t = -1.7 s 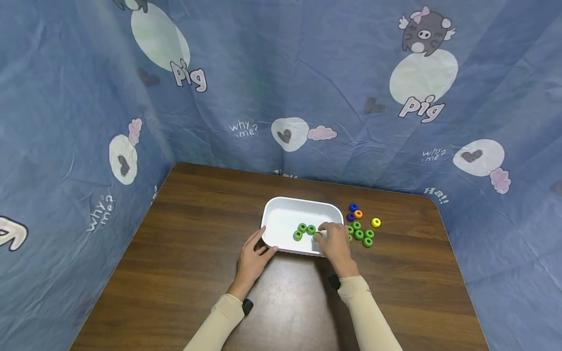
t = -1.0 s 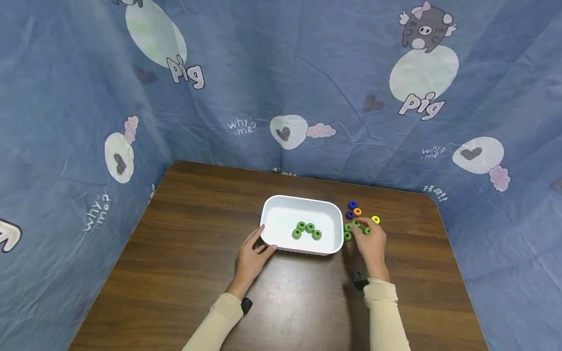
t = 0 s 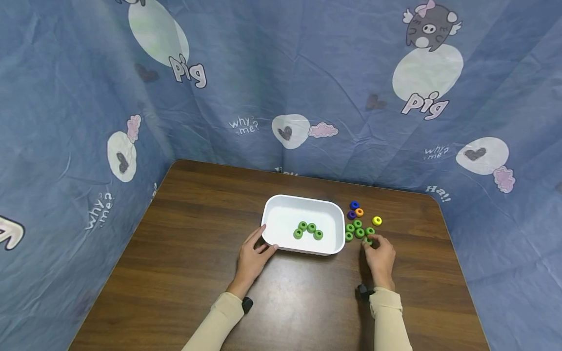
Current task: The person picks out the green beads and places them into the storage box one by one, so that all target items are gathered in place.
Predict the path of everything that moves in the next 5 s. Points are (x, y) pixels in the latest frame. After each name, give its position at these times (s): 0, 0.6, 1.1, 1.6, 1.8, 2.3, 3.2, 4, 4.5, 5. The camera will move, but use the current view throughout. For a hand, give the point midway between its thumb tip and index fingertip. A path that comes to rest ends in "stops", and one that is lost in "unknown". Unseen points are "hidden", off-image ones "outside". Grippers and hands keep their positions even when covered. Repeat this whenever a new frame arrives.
green ring bead: (368, 241) (368, 241) (367, 241) (367, 241) (367, 241) (366, 242) (367, 242) (353, 229) (334, 229) (319, 229)
right hand: (357, 239) (357, 239) (357, 239) (357, 239) (357, 240) (356, 240) (356, 239) (342, 228) (323, 227) (307, 228)

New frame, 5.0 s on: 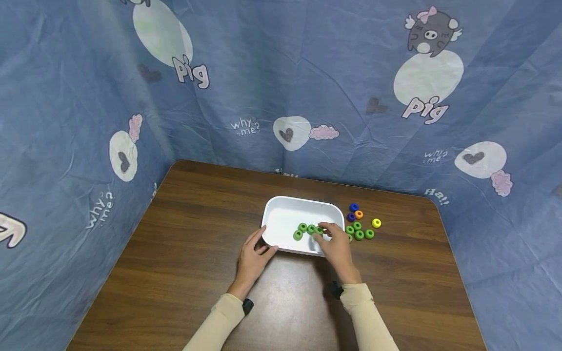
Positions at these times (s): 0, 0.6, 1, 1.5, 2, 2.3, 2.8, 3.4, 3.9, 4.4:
green ring bead: (319, 230) (310, 233) (308, 233) stops
right hand: (308, 229) (299, 233) (298, 234) (296, 234) (296, 236) (296, 232) (323, 222) (339, 231) (338, 236) (336, 238)

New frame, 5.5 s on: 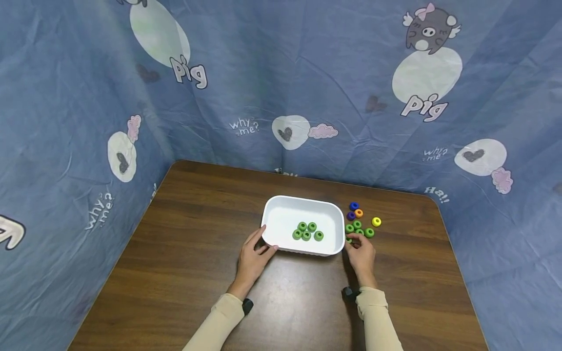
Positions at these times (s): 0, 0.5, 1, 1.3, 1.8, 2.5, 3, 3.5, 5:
green ring bead: (349, 238) (349, 239) (349, 239) (349, 238) (349, 238) (351, 234) (352, 227) (339, 226) (319, 236)
right hand: (337, 238) (337, 238) (337, 237) (338, 237) (338, 237) (341, 233) (343, 225) (328, 224) (307, 237)

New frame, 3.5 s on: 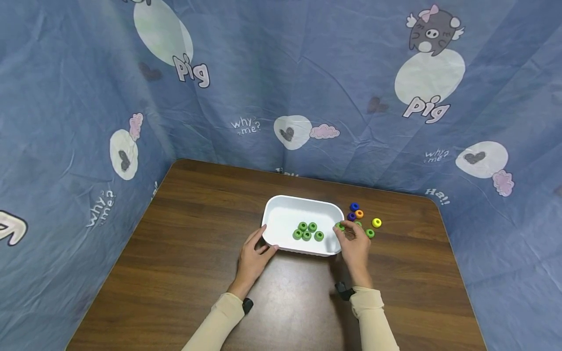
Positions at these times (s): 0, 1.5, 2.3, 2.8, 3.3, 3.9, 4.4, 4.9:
green ring bead: (340, 226) (319, 236) (314, 238) stops
right hand: (329, 224) (307, 237) (304, 239) (304, 237) (304, 231) (343, 228) (354, 232) (352, 233)

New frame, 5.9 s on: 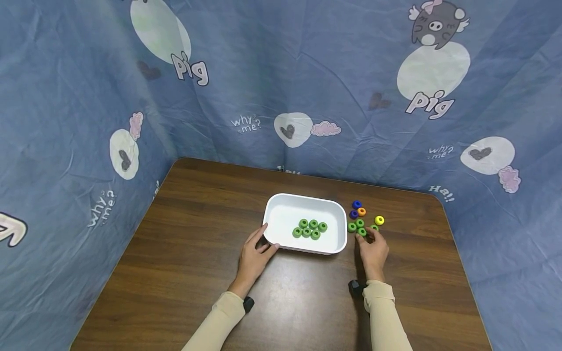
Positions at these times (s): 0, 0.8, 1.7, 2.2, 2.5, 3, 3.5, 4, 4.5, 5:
green ring bead: (362, 232) (363, 234) (368, 226) (364, 219) (354, 219) (337, 221) (327, 229) (325, 233) stops
right hand: (352, 231) (354, 233) (358, 225) (354, 219) (345, 218) (327, 220) (318, 229) (315, 233) stops

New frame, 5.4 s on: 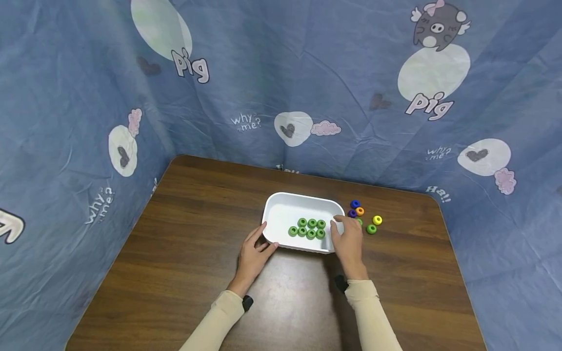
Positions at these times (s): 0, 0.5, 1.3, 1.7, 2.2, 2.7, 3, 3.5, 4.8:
right hand: (324, 219) (344, 221) (343, 224) (342, 224) (338, 225) (338, 226) (339, 225) (338, 224) (344, 225)

